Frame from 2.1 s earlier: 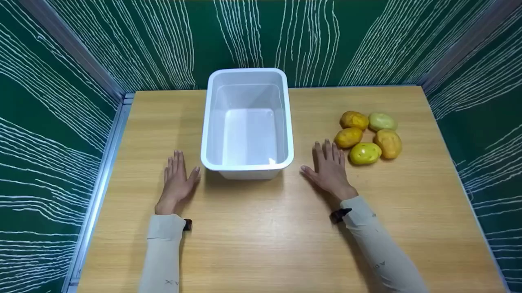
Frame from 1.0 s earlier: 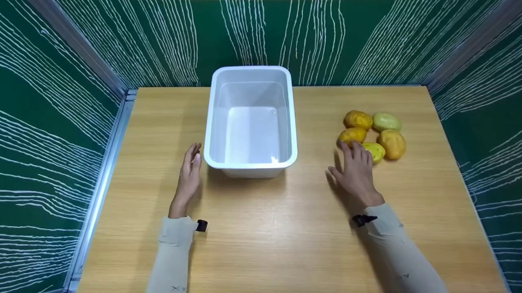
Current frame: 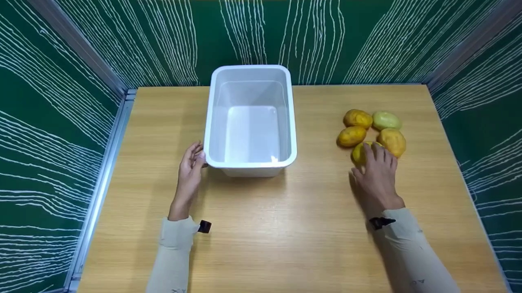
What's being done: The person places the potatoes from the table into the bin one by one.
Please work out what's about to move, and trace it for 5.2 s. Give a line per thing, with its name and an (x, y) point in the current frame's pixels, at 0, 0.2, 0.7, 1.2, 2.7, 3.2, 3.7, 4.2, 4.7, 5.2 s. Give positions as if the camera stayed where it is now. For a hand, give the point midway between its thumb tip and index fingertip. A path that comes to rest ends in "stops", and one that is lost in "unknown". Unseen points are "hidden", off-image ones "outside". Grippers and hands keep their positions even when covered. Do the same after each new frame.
yellow-green spotted potato: (367, 153) (367, 153) (367, 153) (367, 153) (367, 151) (366, 152) (364, 154) (363, 150) (359, 142) (353, 134)
right hand: (368, 155) (370, 155) (374, 153) (375, 152) (373, 151) (372, 152) (372, 154) (368, 148) (366, 141) (360, 134)

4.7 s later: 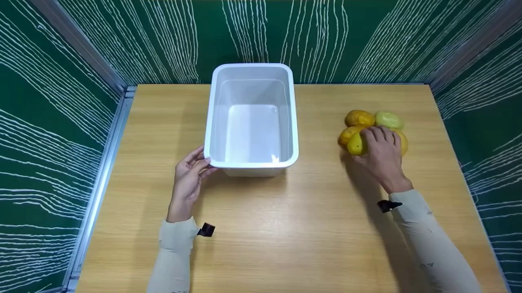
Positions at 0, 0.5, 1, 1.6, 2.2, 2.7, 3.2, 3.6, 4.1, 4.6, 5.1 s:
yellow-green spotted potato: (361, 142) (356, 135) (351, 126) (343, 115) (332, 108) (324, 104) (315, 101) (306, 95) (292, 90) (279, 90) (272, 92)
right hand: (368, 142) (362, 134) (357, 127) (349, 115) (338, 107) (330, 103) (321, 99) (311, 95) (298, 91) (285, 89) (277, 90)

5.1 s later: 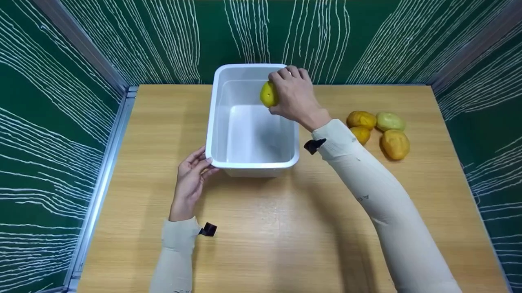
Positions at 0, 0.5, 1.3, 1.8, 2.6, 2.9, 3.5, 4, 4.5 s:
yellow-green spotted potato: (274, 93) (268, 94) (259, 100) (259, 102) (262, 105) (262, 105) (258, 107) (241, 113) (241, 113)
right hand: (279, 92) (274, 94) (266, 98) (267, 101) (271, 103) (271, 102) (272, 99) (270, 108) (268, 95)

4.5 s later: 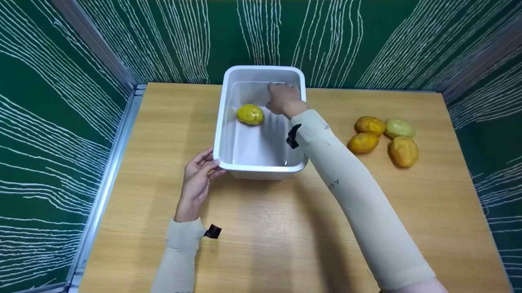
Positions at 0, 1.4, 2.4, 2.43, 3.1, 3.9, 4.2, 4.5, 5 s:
right hand: (277, 98) (318, 98) (352, 119) (353, 120) (368, 136) (372, 142) stops

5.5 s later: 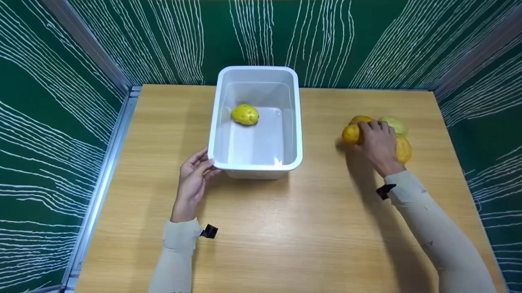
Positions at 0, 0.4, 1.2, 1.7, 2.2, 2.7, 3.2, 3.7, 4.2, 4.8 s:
orange-brown potato: (357, 133) (353, 125) (344, 112) (333, 101) (315, 92) (296, 86) (284, 87) (275, 85) (270, 87) (266, 89)
right hand: (366, 133) (362, 125) (354, 111) (344, 100) (326, 90) (306, 84) (293, 86) (287, 86) (282, 88) (278, 90)

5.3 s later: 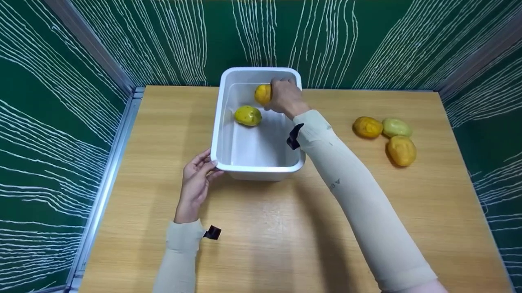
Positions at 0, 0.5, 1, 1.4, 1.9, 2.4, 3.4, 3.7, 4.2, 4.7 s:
orange-brown potato: (268, 94) (268, 99) (268, 101) (269, 100) (269, 98) (272, 114) stops
right hand: (278, 96) (278, 100) (279, 101) (281, 100) (283, 95) (282, 99) (293, 89) (307, 91) (330, 102) (353, 114)

